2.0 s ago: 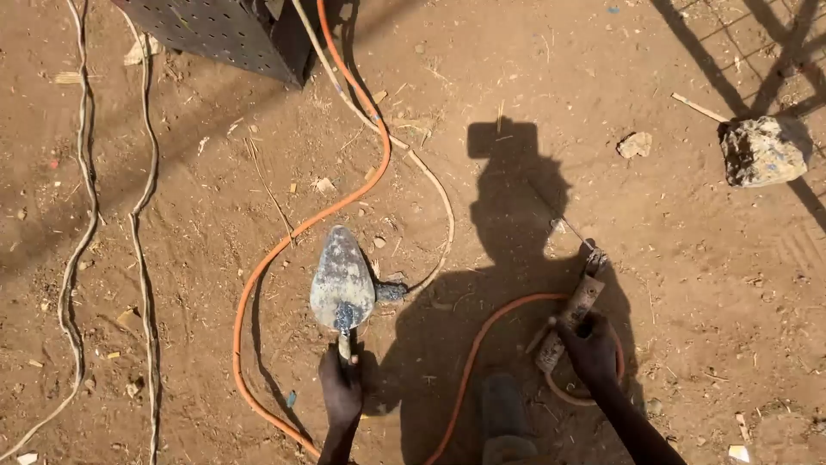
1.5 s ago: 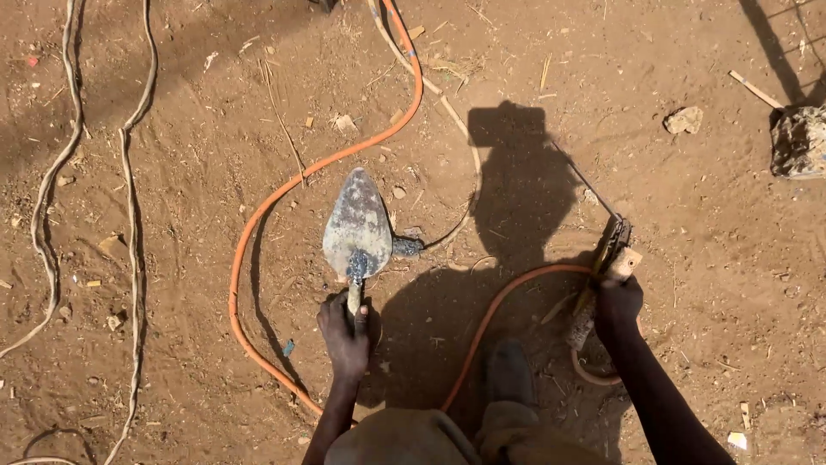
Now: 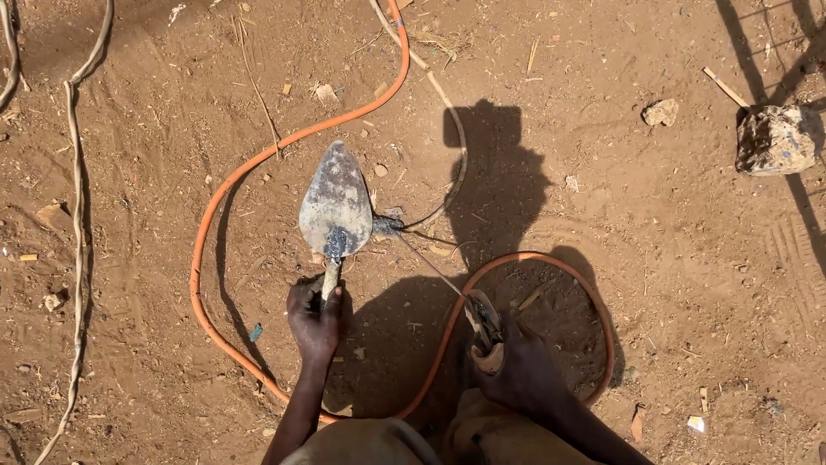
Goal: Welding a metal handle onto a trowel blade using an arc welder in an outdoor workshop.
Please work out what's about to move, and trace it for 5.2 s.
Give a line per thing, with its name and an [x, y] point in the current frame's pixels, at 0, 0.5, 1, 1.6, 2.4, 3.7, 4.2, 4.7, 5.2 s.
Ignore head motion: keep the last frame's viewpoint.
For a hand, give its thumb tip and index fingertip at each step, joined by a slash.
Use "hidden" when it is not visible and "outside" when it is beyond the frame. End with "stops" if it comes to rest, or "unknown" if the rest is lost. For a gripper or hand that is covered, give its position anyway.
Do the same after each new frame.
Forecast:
welding electrode holder with rod: [484, 328] [486, 330] [492, 328] [485, 330] [447, 337] stops
right hand: [471, 355]/[495, 308] [474, 357]/[497, 316] [478, 355]/[502, 309] [471, 358]/[493, 312] [439, 366]/[443, 318] [438, 369]/[452, 309] [437, 373]/[447, 324] [439, 372]/[457, 313] [439, 366]/[447, 320]

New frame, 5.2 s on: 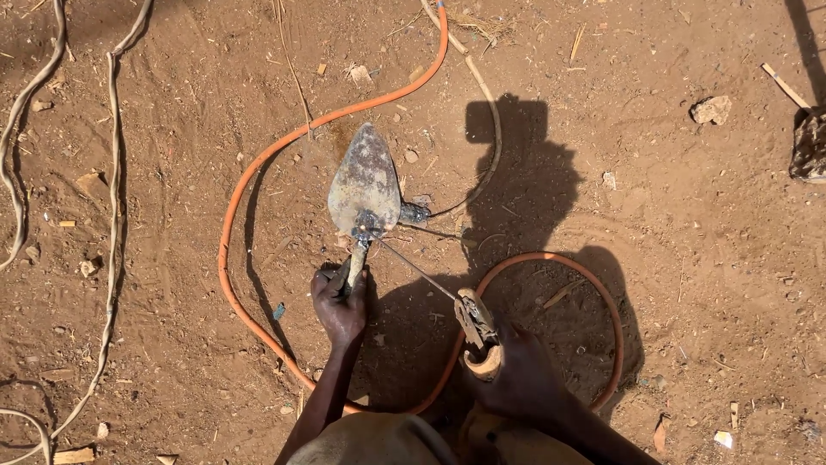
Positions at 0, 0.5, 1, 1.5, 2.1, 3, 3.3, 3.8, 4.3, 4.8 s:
right hand: [465, 357]/[474, 311] [458, 355]/[472, 310] [459, 349]/[470, 299] [472, 356]/[480, 295] [461, 354]/[466, 316] [462, 352]/[473, 332] [456, 360]/[471, 335] [463, 351]/[468, 305] [460, 357]/[476, 331] [459, 354]/[462, 305]

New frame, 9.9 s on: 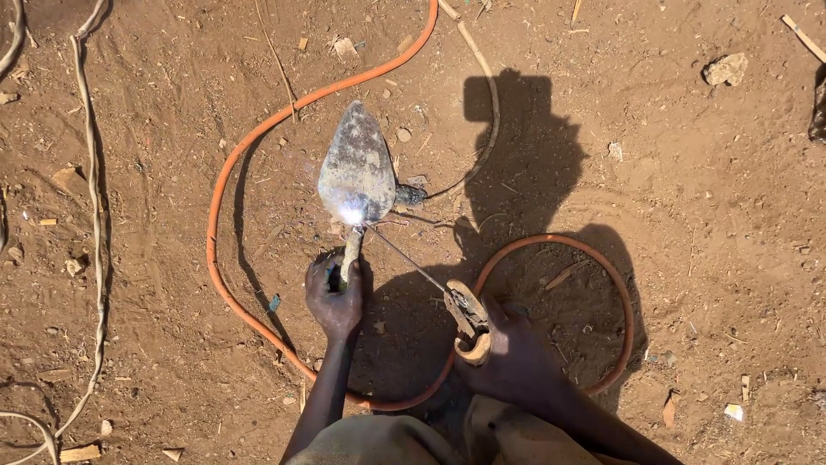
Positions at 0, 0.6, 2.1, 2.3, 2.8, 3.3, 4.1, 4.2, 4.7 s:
welding electrode holder with rod: [467, 318] [467, 318] [470, 308] [468, 307] [464, 306] [461, 303] [479, 294] [478, 296] [470, 296]
right hand: [454, 347]/[464, 293] [452, 353]/[467, 301] [458, 340]/[468, 291] [448, 338]/[471, 297] [451, 338]/[467, 315] [444, 341]/[471, 291] [467, 331]/[472, 280] [468, 339]/[479, 296] [457, 339]/[478, 270]

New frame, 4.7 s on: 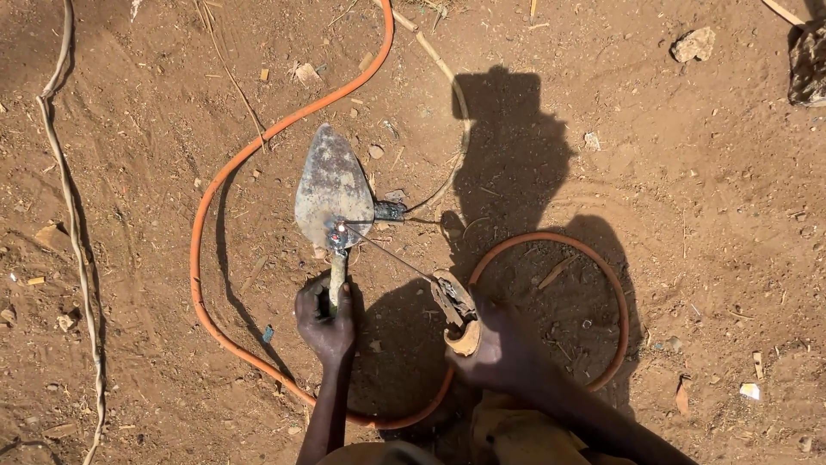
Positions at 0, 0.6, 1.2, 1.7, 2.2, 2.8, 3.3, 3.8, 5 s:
right hand: [446, 353]/[458, 281] [448, 356]/[481, 331] [447, 354]/[451, 316] [445, 361]/[472, 297] [441, 353]/[451, 311] [447, 352]/[451, 311] [441, 359]/[454, 323] [443, 356]/[448, 317] [446, 362]/[461, 337]

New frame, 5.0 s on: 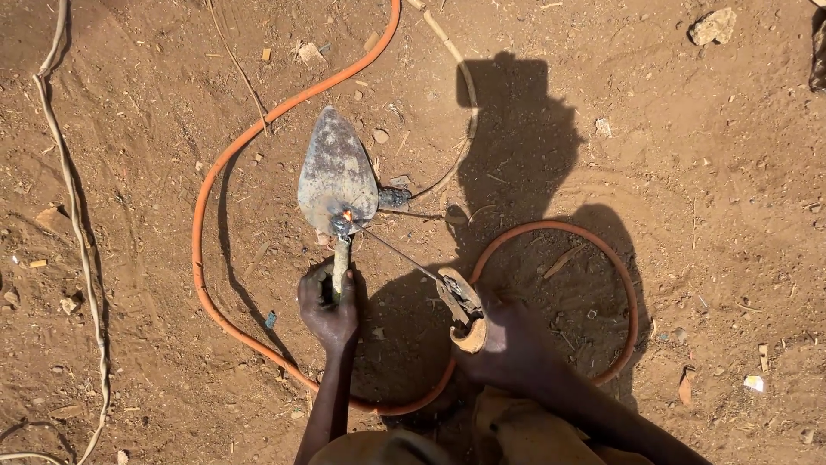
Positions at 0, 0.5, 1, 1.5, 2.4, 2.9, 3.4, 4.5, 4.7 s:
metal trowel: [338, 189] [337, 189] [337, 190] [337, 190] [336, 187] [337, 188] [337, 188] [323, 206] [325, 204]
welding electrode holder with rod: [461, 305] [460, 303] [458, 305] [455, 305] [454, 304] [460, 321] [448, 327] [462, 322] [469, 314]
left hand: [344, 273]/[328, 266] [344, 274]/[327, 266] [344, 274]/[330, 268] [342, 275]/[327, 267] [340, 270]/[329, 265] [340, 273]/[327, 264] [338, 275]/[326, 269] [331, 293]/[320, 282] [333, 290]/[321, 282]
right hand: [449, 351]/[466, 325] [451, 344]/[461, 313] [449, 345]/[459, 312] [451, 344]/[480, 287] [448, 347]/[469, 284] [455, 357]/[457, 293] [443, 351]/[455, 318] [454, 349]/[465, 301] [476, 347]/[473, 297]

